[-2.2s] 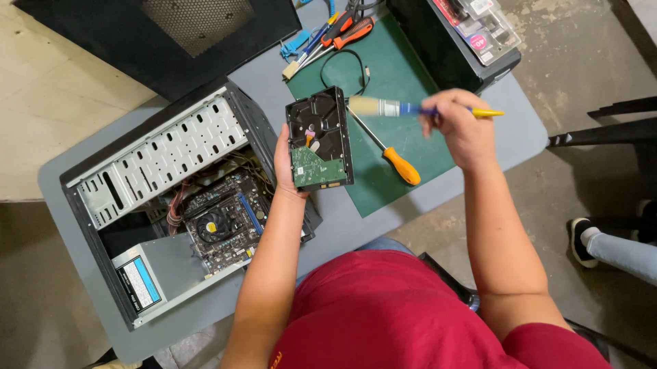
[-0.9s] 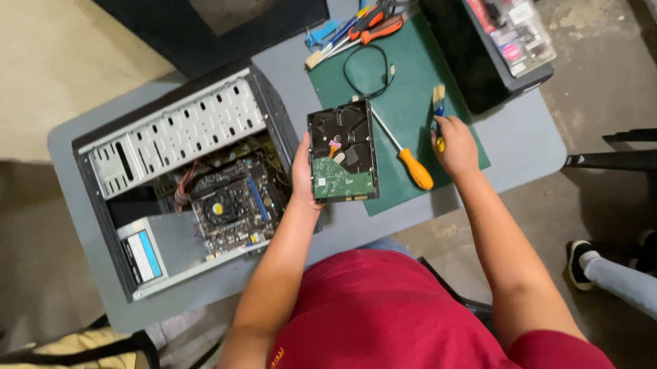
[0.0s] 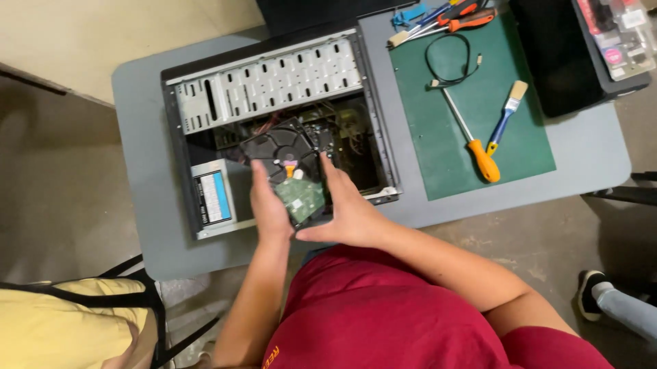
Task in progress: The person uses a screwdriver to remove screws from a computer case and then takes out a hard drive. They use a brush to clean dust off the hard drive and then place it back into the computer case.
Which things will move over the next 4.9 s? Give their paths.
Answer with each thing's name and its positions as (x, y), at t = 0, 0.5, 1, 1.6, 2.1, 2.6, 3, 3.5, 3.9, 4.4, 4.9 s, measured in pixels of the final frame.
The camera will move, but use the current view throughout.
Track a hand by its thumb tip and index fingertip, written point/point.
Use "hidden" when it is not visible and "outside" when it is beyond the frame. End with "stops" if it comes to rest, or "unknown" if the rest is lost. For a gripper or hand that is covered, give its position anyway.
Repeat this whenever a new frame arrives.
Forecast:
hard drive with green circuit board: (291, 173) (303, 160) (313, 154) (341, 138) (343, 140) (341, 139) (339, 135) (320, 143) (320, 143) (336, 138) (331, 133)
left hand: (262, 156)/(282, 149) (295, 144)/(283, 132) (310, 153)/(309, 129) (346, 139)/(339, 124) (343, 141)/(343, 136) (335, 140)/(328, 134) (335, 135)/(324, 128) (323, 142)/(319, 132) (322, 143)/(322, 132) (340, 135)/(331, 129) (332, 121)/(327, 122)
right hand: (298, 239)/(322, 150) (306, 202)/(326, 144) (347, 163)/(361, 116) (356, 158)/(356, 129) (359, 157)/(356, 132) (359, 157)/(356, 131) (357, 159)/(352, 135) (344, 132)/(343, 114) (336, 144)/(334, 130) (346, 156)/(343, 138) (352, 164)/(349, 139)

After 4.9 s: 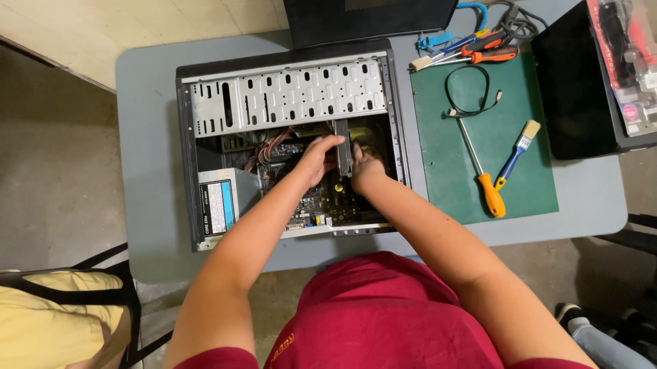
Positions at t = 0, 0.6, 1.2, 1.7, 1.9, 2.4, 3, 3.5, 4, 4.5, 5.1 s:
hard drive with green circuit board: (343, 149) (346, 139) (345, 134) stops
left hand: (347, 138)/(339, 137) (346, 122)/(330, 122) (351, 137)/(328, 126) (352, 140)/(330, 127) (352, 139)/(328, 127) (350, 135)/(328, 125) (352, 134)/(329, 124) (350, 144)/(323, 127) (355, 136)/(329, 118) (346, 132)/(324, 120) (349, 145)/(326, 127)
right hand: (357, 179)/(357, 154) (334, 182)/(357, 161) (335, 160)/(354, 155) (334, 161)/(352, 157) (345, 171)/(358, 155) (348, 187)/(351, 159) (342, 192)/(347, 158) (344, 195)/(347, 160) (344, 193)/(347, 160) (344, 192)/(348, 160) (343, 193)/(341, 161)

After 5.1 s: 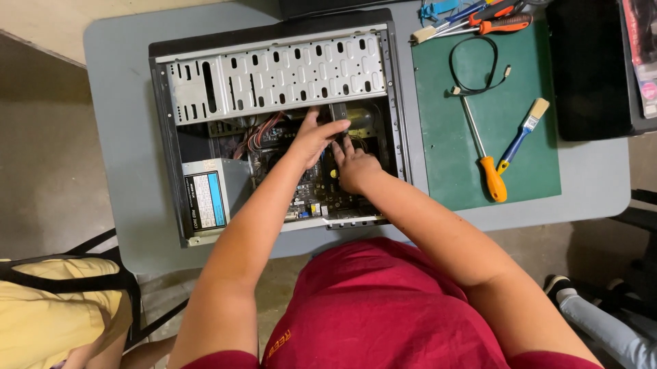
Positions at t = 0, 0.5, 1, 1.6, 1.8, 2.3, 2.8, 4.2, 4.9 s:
hard drive with green circuit board: (339, 117) (335, 120) (348, 119) (333, 128) (335, 131) (336, 130) (345, 130) (358, 114) (357, 112)
left hand: (344, 129)/(319, 109) (348, 132)/(314, 108) (356, 136)/(323, 108) (341, 155)/(314, 117) (342, 169)/(317, 118) (350, 173)/(331, 115) (349, 179)/(333, 119) (378, 133)/(345, 105) (372, 114)/(355, 107)
right hand: (339, 180)/(337, 145) (340, 191)/(338, 150) (343, 179)/(342, 149) (344, 182)/(343, 153) (338, 183)/(343, 153) (347, 153)/(343, 148) (336, 142)/(350, 137) (365, 115)/(371, 105) (351, 177)/(343, 157)

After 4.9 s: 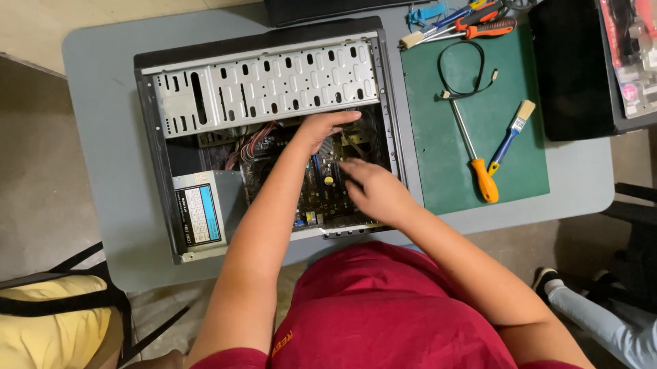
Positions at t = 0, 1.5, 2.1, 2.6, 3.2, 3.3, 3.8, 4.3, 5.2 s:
left hand: (364, 119)/(347, 112) (364, 127)/(326, 116) (366, 124)/(334, 111) (365, 125)/(335, 112) (365, 125)/(334, 113) (365, 125)/(335, 112) (361, 113)/(345, 113) (361, 108)/(344, 109) (360, 115)/(339, 111)
right hand: (346, 183)/(336, 163) (348, 191)/(339, 186) stops

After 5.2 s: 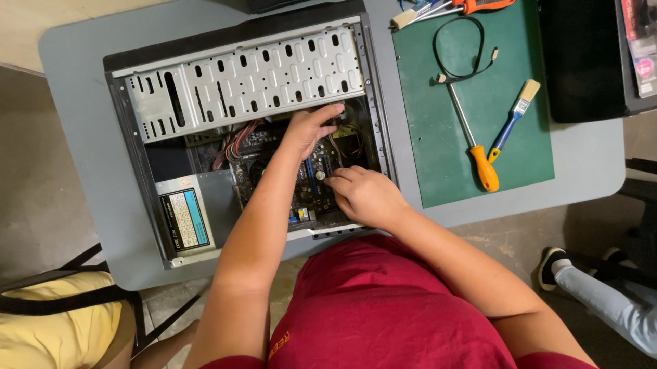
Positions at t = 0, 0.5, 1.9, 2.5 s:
right hand: (334, 191)/(328, 182) (333, 189)/(327, 181) (471, 162)/(476, 142) (471, 161)/(481, 148)

